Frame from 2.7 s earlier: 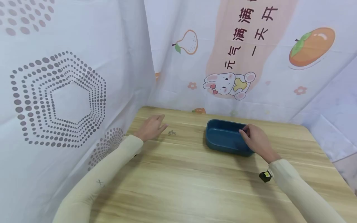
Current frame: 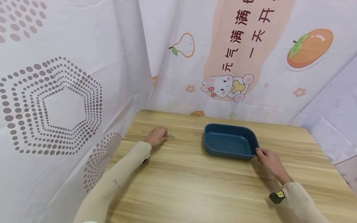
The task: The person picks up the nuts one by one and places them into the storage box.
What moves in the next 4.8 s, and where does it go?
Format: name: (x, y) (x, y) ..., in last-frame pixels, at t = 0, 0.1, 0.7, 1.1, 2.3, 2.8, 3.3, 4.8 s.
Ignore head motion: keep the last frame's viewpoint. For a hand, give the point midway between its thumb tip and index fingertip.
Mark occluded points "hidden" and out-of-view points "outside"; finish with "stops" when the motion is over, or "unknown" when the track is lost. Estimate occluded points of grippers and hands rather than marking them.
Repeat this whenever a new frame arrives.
small silver metal nut: hidden hidden hidden hidden hidden hidden (170, 134) (183, 131)
left hand: (166, 140) (166, 140) (164, 139) (164, 140) (164, 139) (166, 138) (168, 136) (182, 133)

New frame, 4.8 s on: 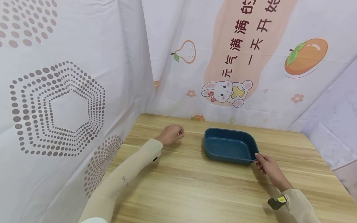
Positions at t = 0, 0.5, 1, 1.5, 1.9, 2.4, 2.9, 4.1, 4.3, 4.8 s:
small silver metal nut: (184, 135) (189, 135) (194, 135) (198, 136) (202, 137) (205, 139) (207, 141) (208, 143) (208, 144) (234, 155)
left hand: (182, 137) (187, 136) (193, 137) (197, 138) (201, 140) (204, 141) (206, 143) stops

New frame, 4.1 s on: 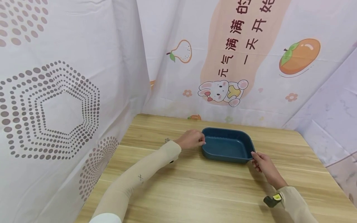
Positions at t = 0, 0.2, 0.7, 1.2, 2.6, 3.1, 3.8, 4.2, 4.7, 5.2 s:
small silver metal nut: (205, 143) (205, 143) (231, 154) stops
left hand: (204, 145) (204, 145) (203, 144) (191, 141) (159, 142) (158, 143) (163, 143) (165, 144) (163, 144) (162, 142)

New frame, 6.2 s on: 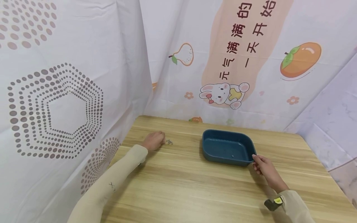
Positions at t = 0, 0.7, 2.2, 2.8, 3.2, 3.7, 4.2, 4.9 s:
small silver metal nut: hidden (167, 138) (175, 136) (180, 135) (183, 134) (187, 135) (192, 135) (198, 137)
left hand: (161, 142) (164, 139) (172, 137) (177, 136) (181, 136) (185, 136) (190, 137) (196, 137)

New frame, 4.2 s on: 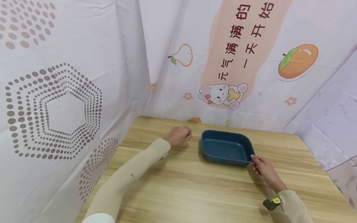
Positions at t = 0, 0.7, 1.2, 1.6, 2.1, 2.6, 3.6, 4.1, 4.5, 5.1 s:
small silver metal nut: (191, 136) (197, 137) (201, 138) (202, 138) (204, 140) (205, 141) (243, 158) stops
left hand: (189, 137) (195, 137) (199, 139) (200, 140) (202, 141) (204, 142) (197, 140) (187, 139) (180, 141) (168, 140)

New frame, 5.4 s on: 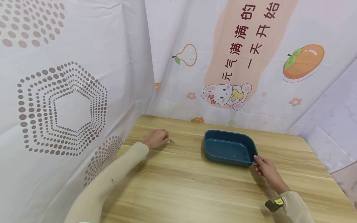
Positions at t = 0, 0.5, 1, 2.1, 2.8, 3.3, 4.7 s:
left hand: (167, 140) (161, 143) (161, 144) (168, 145) (168, 143) (166, 144) (168, 141)

